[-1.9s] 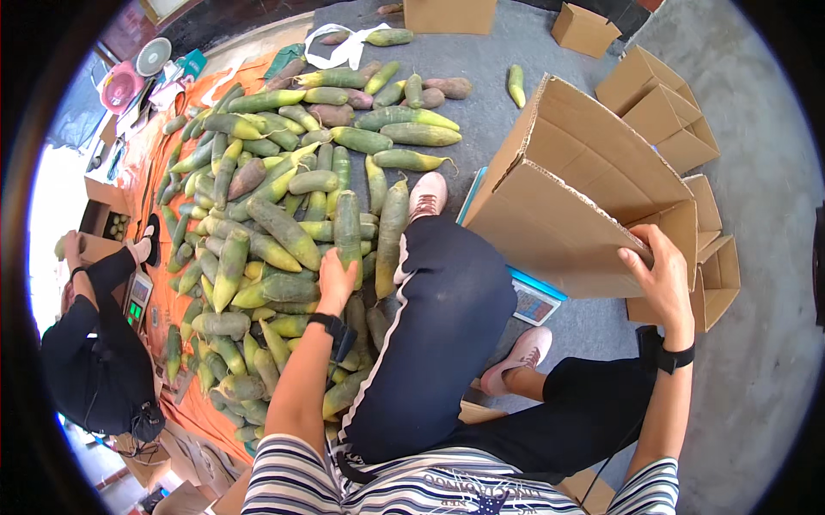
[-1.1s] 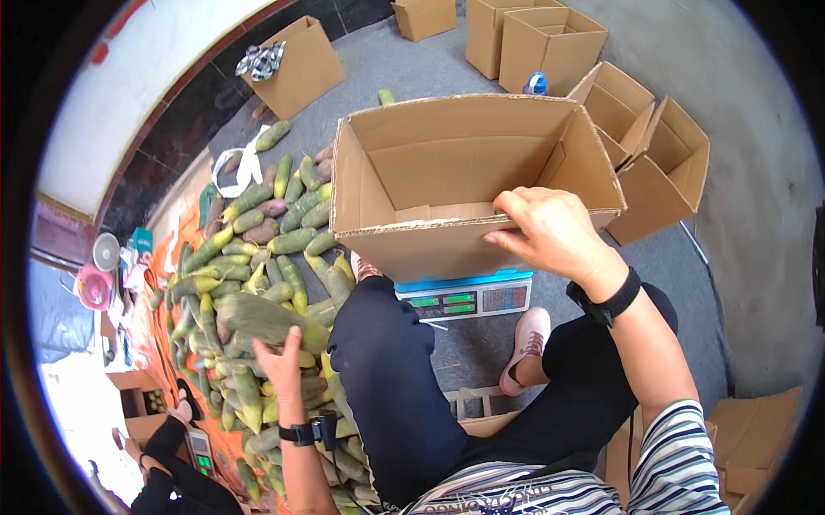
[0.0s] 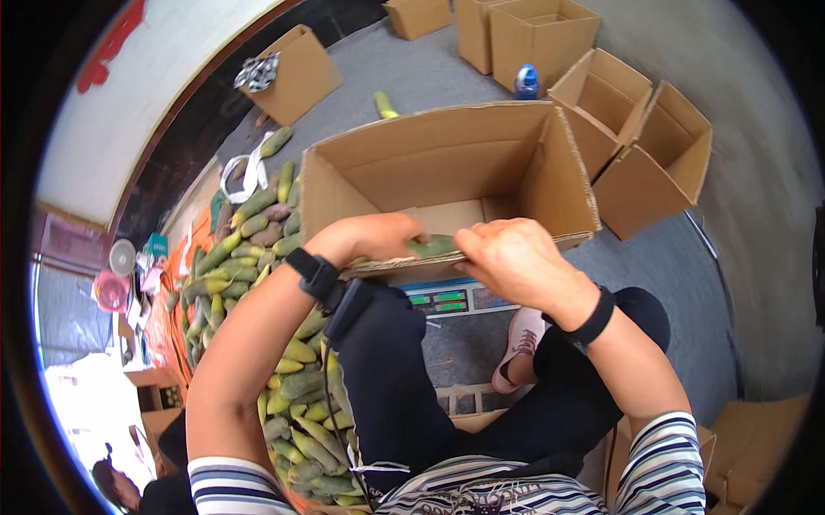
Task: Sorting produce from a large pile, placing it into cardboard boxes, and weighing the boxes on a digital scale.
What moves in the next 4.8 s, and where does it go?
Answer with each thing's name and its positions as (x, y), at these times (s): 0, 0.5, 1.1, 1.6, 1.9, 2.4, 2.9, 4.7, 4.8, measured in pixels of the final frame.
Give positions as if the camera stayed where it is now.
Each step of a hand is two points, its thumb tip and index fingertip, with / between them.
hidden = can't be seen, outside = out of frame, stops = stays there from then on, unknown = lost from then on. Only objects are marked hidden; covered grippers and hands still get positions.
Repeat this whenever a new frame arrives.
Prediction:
open cardboard box: (445, 191) (422, 199) (419, 192) (422, 188) (432, 197) (448, 189) (439, 197) (451, 200) (460, 202)
green radish: (432, 245) hidden hidden hidden hidden (409, 263) hidden hidden hidden
green radish: (337, 298) (337, 298) (353, 297) (300, 310) (162, 269) (471, 218) (425, 267) stops
green radish: hidden hidden hidden hidden hidden hidden hidden (247, 202) (362, 169)
left hand: (413, 260)/(423, 238) (283, 238)/(287, 230) (373, 306)/(350, 307) (324, 322)/(305, 313) (248, 267)/(202, 217) (426, 249)/(428, 208) (318, 224)/(323, 200) (275, 244)/(227, 193) (382, 226)/(345, 136)
right hand: (466, 266)/(478, 252) (471, 259)/(488, 244) (481, 251)/(492, 236) (471, 251)/(489, 235) (464, 260)/(483, 244) (459, 285)/(474, 267) (466, 268)/(481, 254) (459, 278)/(480, 260) (459, 288)/(475, 271)

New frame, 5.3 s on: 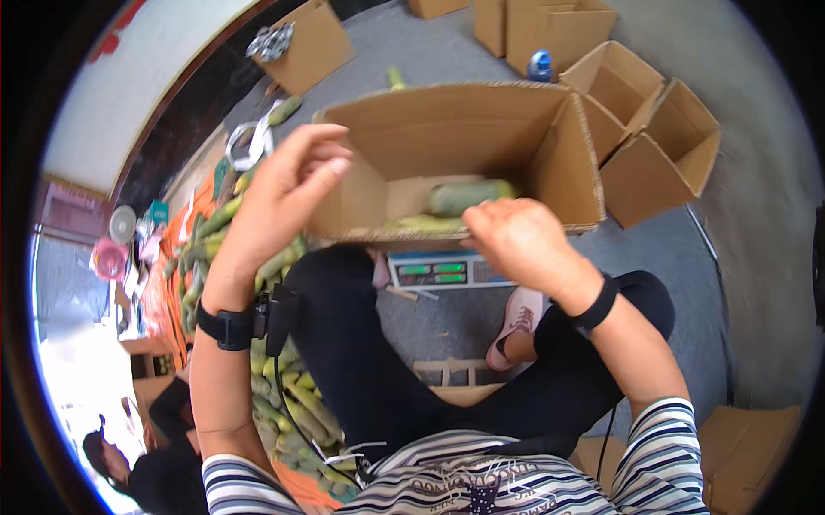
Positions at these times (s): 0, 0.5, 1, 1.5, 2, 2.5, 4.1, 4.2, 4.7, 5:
open cardboard box: (454, 167) (431, 175) (423, 165) (433, 158) (447, 163) (455, 160) (464, 162) (467, 163) (447, 162) (433, 164)
green radish: hidden (301, 347) (306, 350) (313, 365) (229, 282) (521, 158) stops
green radish: hidden hidden hidden hidden hidden hidden (349, 123) (387, 119) (443, 183) (443, 183)
left hand: (342, 170)/(345, 139) (314, 377)/(303, 370) (312, 350)/(310, 335) (323, 370)/(318, 352) (231, 306)/(197, 286) (324, 206)/(311, 174) (311, 184)/(277, 136) (341, 168)/(315, 109) (315, 265)/(311, 241) (359, 348)/(353, 338)
right hand: (475, 239)/(487, 229) (478, 214)/(497, 198) (480, 209)/(504, 195) (475, 212)/(500, 195) (465, 219)/(491, 202) (467, 225)/(488, 209) (468, 230)/(491, 211) (468, 233)/(491, 213) (469, 225)/(490, 206) (476, 216)/(496, 199)

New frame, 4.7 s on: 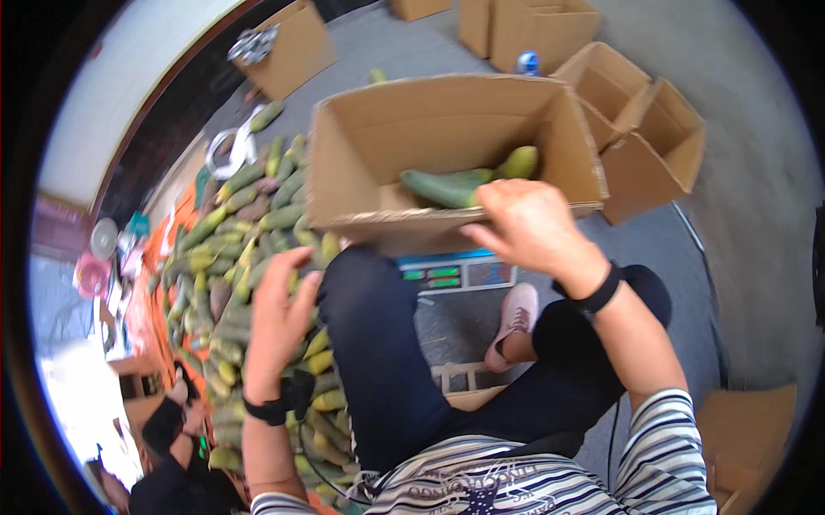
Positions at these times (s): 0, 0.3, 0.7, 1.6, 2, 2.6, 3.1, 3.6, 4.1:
open cardboard box: (451, 165) (439, 166) (434, 159) (455, 164) (463, 160) (457, 158) (428, 156) (419, 161) (439, 150)
green radish: hidden hidden hidden (263, 304) (367, 129) (457, 161) stops
green radish: (260, 322) (260, 322) (260, 322) (260, 322) (260, 322) (260, 322) (260, 322) (259, 317) (281, 307)
left hand: (312, 276)/(307, 251) (355, 358)/(348, 349) (286, 344)/(280, 335) (249, 329)/(218, 310) (280, 173)/(254, 126) (369, 322)/(348, 271) (300, 338)/(295, 338) (295, 314)/(300, 324) (298, 324)/(302, 326)
right hand: (475, 229)/(496, 209) (482, 220)/(503, 202) (485, 213)/(508, 197) (471, 219)/(497, 202) (473, 230)/(495, 212) (487, 219)/(505, 200) (482, 208)/(504, 196) (488, 200)/(511, 190) (479, 209)/(502, 194)

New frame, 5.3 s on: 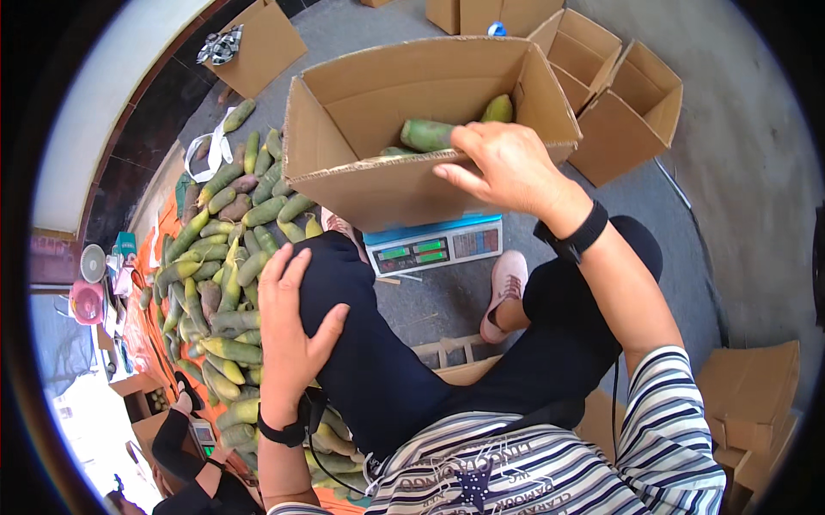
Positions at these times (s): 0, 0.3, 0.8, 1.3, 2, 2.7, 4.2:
open cardboard box: (425, 135) (424, 141) (424, 141) (424, 141) (417, 145) (404, 151) (433, 124)
left hand: (338, 308)/(304, 253) (321, 316)/(285, 265) (316, 316)/(282, 265) (318, 317)/(286, 266) (230, 314)/(228, 298) (291, 351)/(276, 338) (291, 162)/(294, 167)
right hand: (442, 170)/(469, 152) (454, 140)/(476, 119) (461, 138)/(479, 121) (458, 152)/(475, 134) (465, 158)/(479, 138) (479, 115)/(490, 89) (540, 103)/(541, 102)

